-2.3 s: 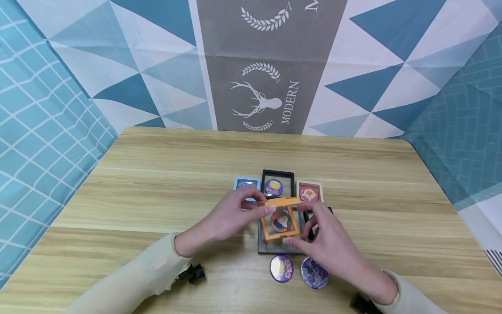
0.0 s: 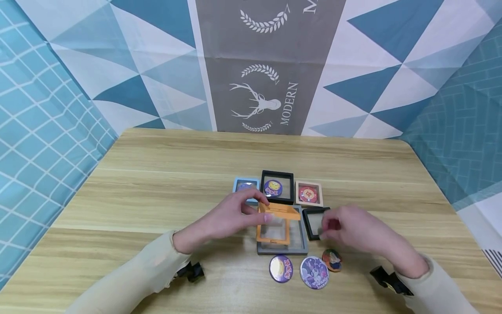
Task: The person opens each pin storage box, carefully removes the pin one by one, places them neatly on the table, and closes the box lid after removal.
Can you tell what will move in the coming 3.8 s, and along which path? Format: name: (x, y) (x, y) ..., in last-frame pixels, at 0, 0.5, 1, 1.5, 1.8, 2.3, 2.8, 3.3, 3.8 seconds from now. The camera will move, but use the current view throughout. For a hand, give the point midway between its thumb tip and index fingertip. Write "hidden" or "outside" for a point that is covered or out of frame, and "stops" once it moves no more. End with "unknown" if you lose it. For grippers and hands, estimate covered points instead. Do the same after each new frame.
orange pin box: (276, 224) (282, 228) (282, 224) (282, 225) (280, 223) (240, 220) (238, 225) stops
left hand: (266, 211) (267, 224) (267, 231) (266, 233) (265, 234) (224, 237) (222, 241) (226, 241) (238, 217)
right hand: (319, 238) (297, 210) (294, 215) (293, 218) (292, 216) (317, 200) (306, 197) stops

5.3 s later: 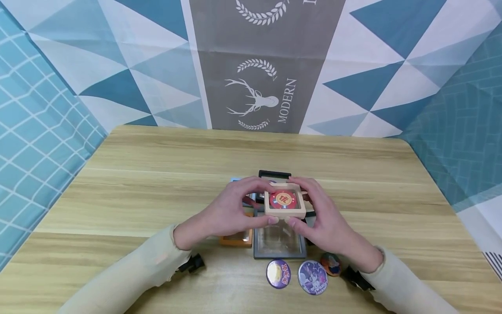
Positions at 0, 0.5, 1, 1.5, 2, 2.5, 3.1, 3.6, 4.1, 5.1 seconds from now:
beige pin box: (285, 201) (286, 201) (283, 201) (278, 203) (274, 198) (274, 203) (273, 201) (273, 203) (273, 201) (277, 208)
red pin: (284, 201) (285, 201) (282, 200) (277, 205) (277, 204) (283, 216) (259, 277) (252, 272) stops
left hand: (274, 207) (274, 210) (268, 209) (262, 195) (256, 186) (259, 193) (256, 190) (257, 192) (258, 202) (262, 218)
right hand: (284, 201) (289, 198) (288, 198) (285, 198) (283, 207) (284, 217) (256, 285) (261, 277) (299, 219) (287, 202)

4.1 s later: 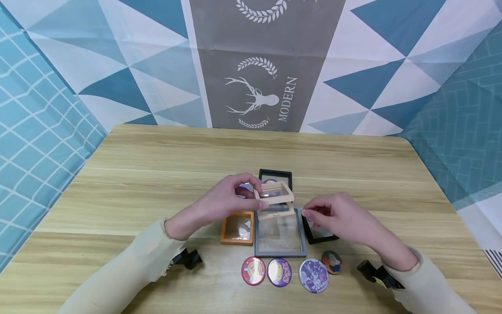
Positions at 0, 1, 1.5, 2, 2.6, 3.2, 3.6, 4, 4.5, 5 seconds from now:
beige pin box: (275, 200) (278, 207) (280, 203) (312, 187) stops
larger black pin box: (276, 181) (276, 181) (276, 181) (276, 181) (276, 181) (278, 188) (278, 181) (296, 189) (299, 190) (295, 189)
purple pin with yellow face: (271, 185) (271, 185) (271, 185) (271, 185) (271, 185) (272, 189) (272, 182) (285, 189) stops
left hand: (259, 201) (263, 217) (265, 214) (264, 201) (262, 187) (262, 196) (266, 187) (277, 192) (278, 196) (275, 182)
right hand: (300, 218) (287, 201) (290, 199) (319, 182) (319, 185) (321, 185) (320, 181) (299, 183) (302, 185) (296, 186)

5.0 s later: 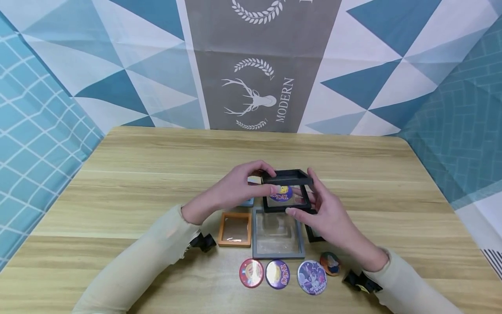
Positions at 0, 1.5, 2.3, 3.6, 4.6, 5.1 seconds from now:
larger black pin box: (287, 191) (285, 201) (278, 195) (284, 200) (287, 192) (282, 185)
purple pin with yellow face: (282, 193) (284, 211) (317, 223) (347, 254) stops
right hand: (294, 187) (286, 209) (317, 219) (323, 195) (303, 186) (303, 184)

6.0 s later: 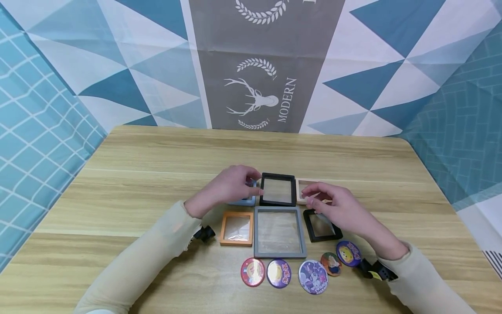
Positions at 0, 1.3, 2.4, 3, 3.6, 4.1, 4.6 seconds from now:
light blue pin box: (245, 195) (293, 192) (294, 190) (289, 193) (290, 193) (281, 184) (281, 190)
small blue pin: hidden (292, 190) (292, 189) (285, 194) (301, 202) (318, 222) (316, 250)
left hand: (257, 185) (281, 192) (282, 195) (274, 182) (276, 187) (264, 177) (266, 182)
right hand: (301, 198) (297, 190) (299, 189) (293, 194) (302, 202) (316, 219) (309, 248)

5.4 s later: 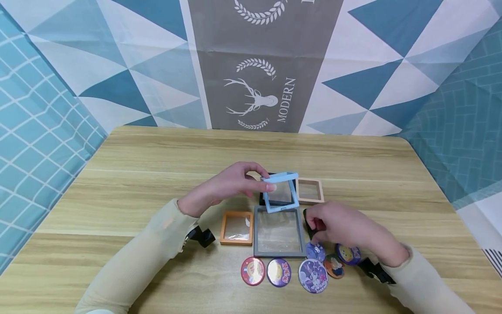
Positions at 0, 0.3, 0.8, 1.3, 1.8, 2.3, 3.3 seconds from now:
light blue pin box: (281, 192) (281, 193) (287, 202) (290, 199) (289, 200) (261, 178) (245, 184)
left hand: (267, 185) (268, 191) (273, 205) (279, 193) (278, 193) (250, 173) (234, 181)
right hand: (310, 238) (306, 201) (301, 186) (299, 192) (298, 192) (294, 228) (294, 237)

